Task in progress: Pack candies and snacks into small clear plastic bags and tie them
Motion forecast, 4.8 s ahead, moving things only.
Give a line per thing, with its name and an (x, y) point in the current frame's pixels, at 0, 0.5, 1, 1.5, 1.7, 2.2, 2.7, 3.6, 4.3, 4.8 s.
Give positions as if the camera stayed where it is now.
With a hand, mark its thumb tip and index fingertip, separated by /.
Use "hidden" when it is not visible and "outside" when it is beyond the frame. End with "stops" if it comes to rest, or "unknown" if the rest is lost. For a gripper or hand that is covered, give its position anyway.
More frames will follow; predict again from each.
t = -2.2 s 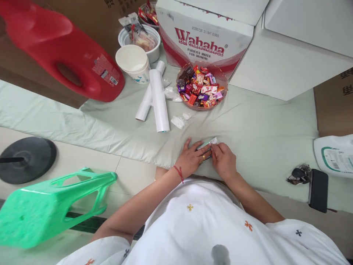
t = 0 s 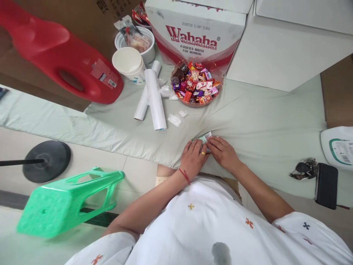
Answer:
mint green snack packet in clear wrap: (205, 141) (208, 141) (202, 144) (210, 146) (225, 152) (331, 89) (312, 82) stops
white paper cup: (129, 65) (129, 65) (129, 65) (129, 65) (129, 65) (129, 65) (129, 65) (129, 65) (159, 80) (201, 124)
left hand: (207, 153)/(207, 145) (206, 142)/(209, 143) (199, 140)/(198, 148) (210, 163)/(206, 154) (205, 160)/(205, 154) (187, 145)/(188, 142) (184, 144)/(187, 144) (169, 125)/(170, 130) (157, 101)/(161, 99) (134, 72)/(139, 75)
right hand: (210, 150)/(204, 144) (211, 137)/(212, 133) (212, 142)/(208, 139) (212, 159)/(211, 152) (229, 163)/(229, 156) (340, 96)/(339, 91) (244, 120)/(240, 123) (234, 123)/(231, 126) (235, 122)/(236, 123) (235, 122)/(237, 123)

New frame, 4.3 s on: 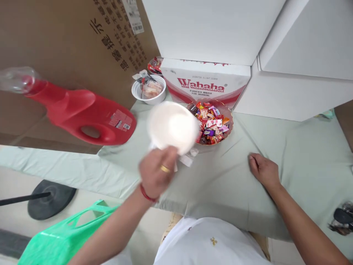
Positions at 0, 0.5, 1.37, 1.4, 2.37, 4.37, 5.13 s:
white paper cup: (173, 129) (216, 168) stops
white plastic bowl: (149, 89) (149, 89) (152, 94) (156, 93) (184, 96) hidden (295, 170)
clear plastic bowl: (156, 66) (156, 66) (156, 66) (156, 66) (156, 66) (137, 81) (214, 114)
yellow pastry in clear wrapper: (152, 88) (152, 88) (159, 94) (163, 94) hidden hidden (187, 127)
left hand: (173, 154)/(176, 150) (150, 124)/(154, 124) (155, 110)/(157, 112) (157, 111)/(159, 112) (179, 122)/(173, 118) (148, 99)/(149, 96) (192, 126)/(194, 127)

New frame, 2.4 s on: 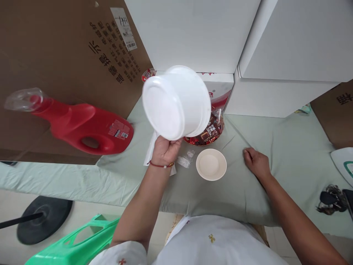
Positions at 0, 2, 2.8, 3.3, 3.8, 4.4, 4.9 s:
white paper cup: (211, 164) (211, 164) (211, 164) (211, 164) (211, 164) (210, 162) (270, 180)
white plastic bowl: (176, 103) hidden (278, 159) (283, 149) (296, 168) (264, 178) (264, 179)
clear plastic bowl: (149, 75) (132, 92) (205, 117) (244, 136) (258, 174) hidden hidden
left hand: (174, 126)/(168, 123) (144, 108)/(144, 105) (186, 129)/(188, 130) (204, 140)/(210, 149) (240, 189)/(246, 179) (198, 160)/(197, 161) (246, 166)/(238, 160)

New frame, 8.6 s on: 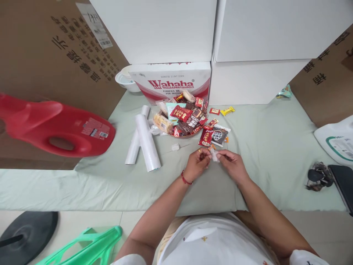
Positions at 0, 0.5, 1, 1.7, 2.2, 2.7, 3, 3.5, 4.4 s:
small clear plastic bag: (214, 155) (213, 157) (217, 155) (219, 158) (222, 163) (227, 158) (231, 156) (239, 166) (229, 159)
left hand: (215, 157)/(210, 157) (215, 159)/(211, 158) (215, 158)/(209, 158) (216, 165)/(212, 161) (213, 172)/(204, 170) (209, 157)/(207, 153) (205, 152)/(203, 153) (214, 163)/(216, 146) (223, 174)/(219, 171)
right hand: (217, 156)/(215, 156) (218, 156)/(215, 156) (228, 151)/(227, 151) (227, 154)/(227, 154) (237, 154)/(238, 155) (252, 159)/(253, 158) (254, 158)/(255, 157) (249, 156)/(247, 158) (228, 135)/(229, 134)

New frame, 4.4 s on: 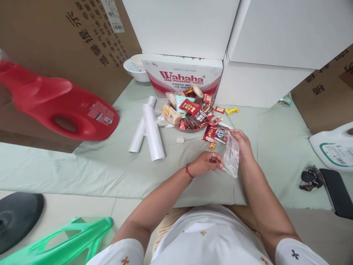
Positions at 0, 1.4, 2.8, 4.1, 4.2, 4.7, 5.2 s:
small clear plastic bag: (231, 155) (231, 160) (220, 160) (214, 173) (214, 172) (222, 174) (227, 174)
left hand: (227, 166)/(222, 164) (228, 168)/(221, 167) (215, 146)/(219, 150) (186, 159)/(189, 157) (187, 163)/(191, 159) (217, 176)/(216, 162) (218, 187)/(210, 156)
right hand: (232, 131)/(233, 131) (235, 155)/(233, 157) (231, 152)/(229, 151) (237, 155)/(235, 156) (234, 154)/(232, 155) (230, 156)/(231, 148) (251, 159)/(253, 161)

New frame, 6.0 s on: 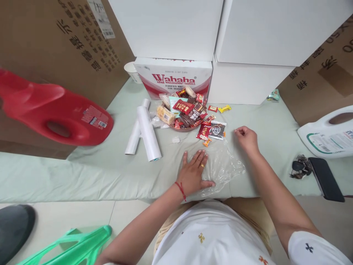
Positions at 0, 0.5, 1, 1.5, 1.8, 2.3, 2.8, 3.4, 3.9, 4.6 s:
dark brown snack packet with white edges: (217, 130) (224, 126) (219, 177) (221, 172) (232, 162) (217, 165) stops
small orange candy: (224, 134) (224, 134) (224, 134) (224, 134) (224, 134) (220, 132) (209, 140) (210, 141) (213, 150) (218, 164)
small orange candy: (207, 142) (207, 142) (207, 142) (207, 142) (207, 142) (207, 142) (207, 142) (207, 142) (206, 142) (212, 165)
right hand: (235, 131)/(235, 133) (225, 128)/(222, 125) (231, 149)/(221, 148) (220, 178)/(213, 165) (235, 159)/(227, 153) (218, 141)/(217, 134) (208, 144)/(202, 140) (211, 144)/(204, 139) (207, 143)/(206, 143) (217, 170)/(211, 158)

